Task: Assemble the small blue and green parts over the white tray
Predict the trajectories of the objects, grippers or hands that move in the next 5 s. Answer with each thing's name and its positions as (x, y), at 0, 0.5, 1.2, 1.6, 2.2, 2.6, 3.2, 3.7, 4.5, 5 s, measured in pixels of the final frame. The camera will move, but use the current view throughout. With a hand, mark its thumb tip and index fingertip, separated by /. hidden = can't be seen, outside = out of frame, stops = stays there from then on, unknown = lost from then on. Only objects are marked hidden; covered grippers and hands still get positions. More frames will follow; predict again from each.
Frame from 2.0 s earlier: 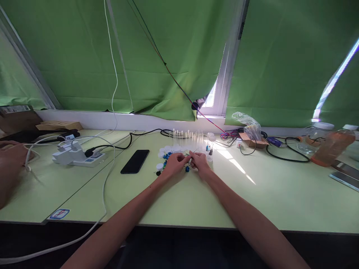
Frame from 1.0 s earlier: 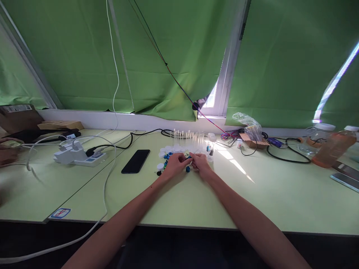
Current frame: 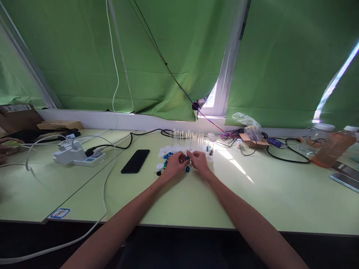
blue cap with thin stem: (188, 158) (183, 153) (180, 152) (181, 153) (183, 154) (184, 156) (187, 157) (188, 159) (194, 161) (195, 162)
left hand: (191, 160)/(187, 161) (188, 154)/(185, 154) (187, 154)/(183, 154) (187, 154)/(183, 154) (189, 157)/(185, 155) (188, 158)/(185, 156) (190, 160)/(188, 158) (191, 161)/(191, 159) (188, 159)/(190, 157) (189, 160)/(191, 158)
right hand: (187, 150)/(191, 160) (193, 151)/(192, 155) (195, 157)/(192, 155) (193, 163)/(192, 162) (195, 162)/(193, 163) (192, 151)/(191, 155) (195, 147)/(193, 150) (194, 147)/(193, 151) (195, 148)/(194, 153) (200, 145)/(198, 149)

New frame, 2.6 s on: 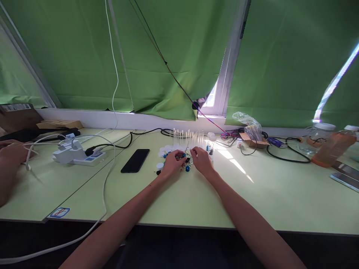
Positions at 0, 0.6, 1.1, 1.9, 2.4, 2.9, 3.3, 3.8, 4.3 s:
blue cap with thin stem: (184, 155) (187, 157) (188, 158) (194, 160) (195, 161) stops
right hand: (191, 150)/(191, 154) (195, 146)/(193, 150) (194, 146)/(193, 151) (195, 147)/(194, 152) (200, 145)/(198, 149) stops

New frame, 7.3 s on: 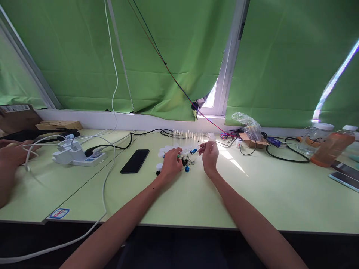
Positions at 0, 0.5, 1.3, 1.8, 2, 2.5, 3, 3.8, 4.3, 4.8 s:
blue cap with thin stem: (194, 151) (191, 150) (187, 151) (186, 152) (186, 152) (185, 153) stops
right hand: (209, 141)/(206, 146) (203, 140)/(203, 147) (197, 145)/(199, 149) (196, 146)/(199, 150) (196, 146)/(199, 150) (195, 147)/(199, 151) (194, 146)/(199, 150) (200, 140)/(197, 149) (198, 141)/(195, 148) (198, 142)/(194, 149)

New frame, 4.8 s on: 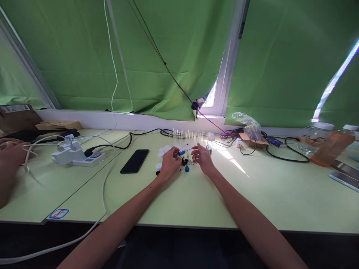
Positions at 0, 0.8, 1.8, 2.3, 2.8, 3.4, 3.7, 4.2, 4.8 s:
right hand: (197, 142)/(194, 149) (196, 142)/(193, 150) (192, 147)/(193, 157) (189, 149)/(191, 158) (188, 151)/(191, 159) (186, 154)/(192, 159) stops

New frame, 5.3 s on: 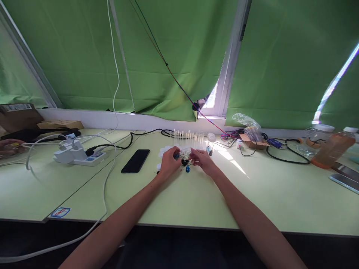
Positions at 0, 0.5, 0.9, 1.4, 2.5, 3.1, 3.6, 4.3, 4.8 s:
blue cap with thin stem: (177, 155) (179, 153) (181, 152) (182, 153) (183, 160) (185, 160) stops
blue cap with thin stem: (187, 170) (187, 170) (187, 170) hidden hidden (193, 165) stops
left hand: (178, 159)/(181, 154) (183, 153)/(180, 149) (185, 154)/(182, 153) (185, 154)/(182, 153) (188, 160)/(185, 157) (192, 159)/(188, 155) (166, 153)/(167, 153) (160, 159)/(161, 158) (165, 159)/(161, 158)
right hand: (191, 148)/(191, 156) (192, 150)/(193, 156) (186, 160)/(188, 163) (186, 168)/(187, 167) (191, 161)/(192, 162) (193, 154)/(194, 158) (194, 151)/(195, 160) (193, 151)/(195, 160) (196, 146)/(193, 155)

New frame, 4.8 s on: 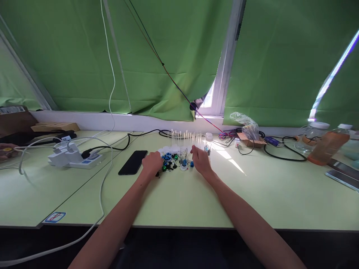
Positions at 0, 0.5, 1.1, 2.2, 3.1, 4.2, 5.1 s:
left hand: (162, 160)/(158, 159) (162, 160)/(159, 158) (160, 160)/(159, 159) (172, 142)/(176, 148) (173, 143)/(175, 148) (179, 148)/(177, 151) (173, 148)/(175, 154)
right hand: (193, 146)/(190, 155) (184, 152)/(185, 152) (180, 160)/(183, 157) (179, 161)/(181, 159) (181, 160)/(181, 154) (181, 162)/(181, 155) (179, 163)/(179, 159)

